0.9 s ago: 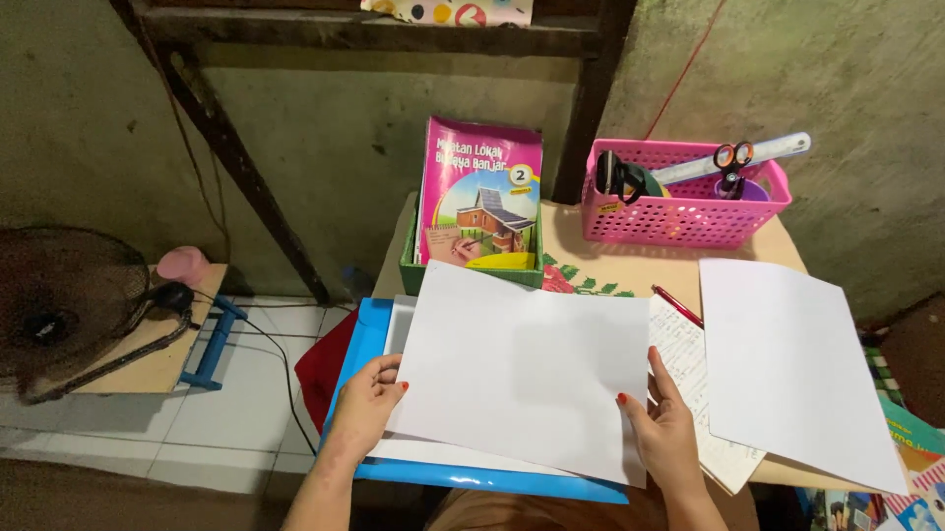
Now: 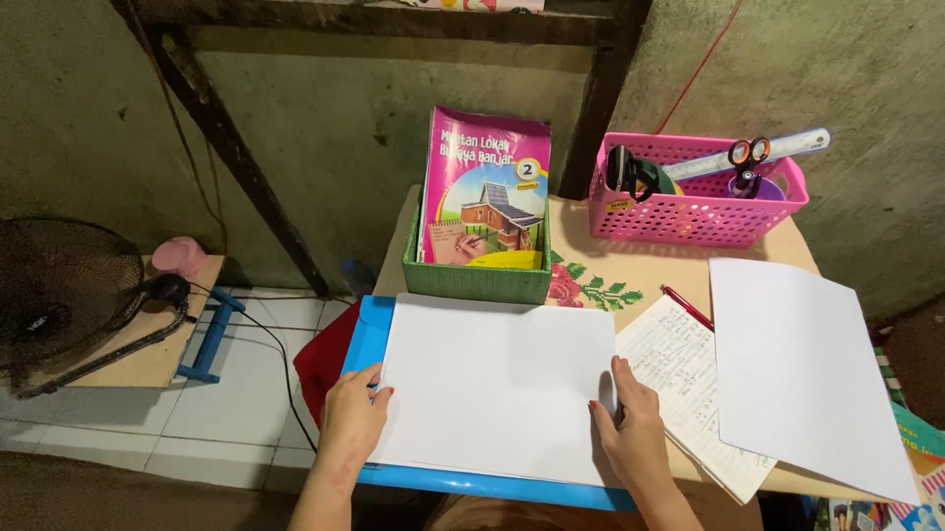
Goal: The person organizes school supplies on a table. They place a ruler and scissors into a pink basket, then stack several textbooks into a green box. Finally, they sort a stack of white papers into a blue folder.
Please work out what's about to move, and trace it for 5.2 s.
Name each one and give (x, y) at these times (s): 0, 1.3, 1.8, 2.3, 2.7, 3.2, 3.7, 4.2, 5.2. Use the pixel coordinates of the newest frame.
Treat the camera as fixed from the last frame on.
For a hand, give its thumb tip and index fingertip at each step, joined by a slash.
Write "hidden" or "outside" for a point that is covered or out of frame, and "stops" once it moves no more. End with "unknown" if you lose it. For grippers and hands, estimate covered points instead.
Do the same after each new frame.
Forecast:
white paper sheet: (499, 388) (495, 387) (483, 378) stops
white paper sheets: (805, 372) (805, 372) (805, 372) (805, 372) (805, 372) (791, 373) (788, 373) (787, 382) (784, 399)
left hand: (386, 389)/(378, 366) (396, 378)/(373, 358) (478, 365)/(454, 320) (617, 371)/(608, 309) (687, 376)/(688, 316) (724, 382)/(715, 327) (729, 396)/(714, 345) (724, 342)/(716, 311) (687, 287)/(687, 279)
right hand: (595, 406)/(619, 359) (584, 404)/(602, 357) (650, 407)/(671, 364) (742, 434)/(774, 397) (775, 445)/(813, 412) (763, 442)/(805, 417) (767, 445)/(797, 422) (798, 462)/(850, 448) (823, 480)/(900, 466)

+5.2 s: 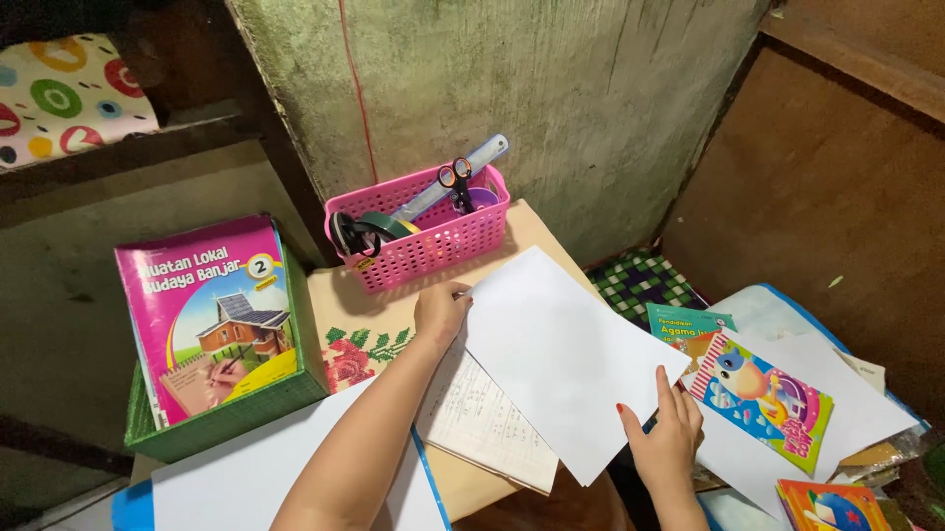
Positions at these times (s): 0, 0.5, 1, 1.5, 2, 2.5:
white paper sheets: (569, 361) (557, 370) (544, 371) (512, 383) (437, 409) (373, 443)
left hand: (469, 299)/(469, 290) (445, 309)/(451, 299) (425, 330)/(428, 316) (375, 374)/(381, 347) (303, 445)/(305, 411) (247, 512)/(239, 478)
right hand: (623, 409)/(663, 369) (616, 413)/(647, 371) (600, 420)/(617, 389) (584, 416)/(595, 380) (533, 423)/(541, 379) (480, 431)/(482, 395)

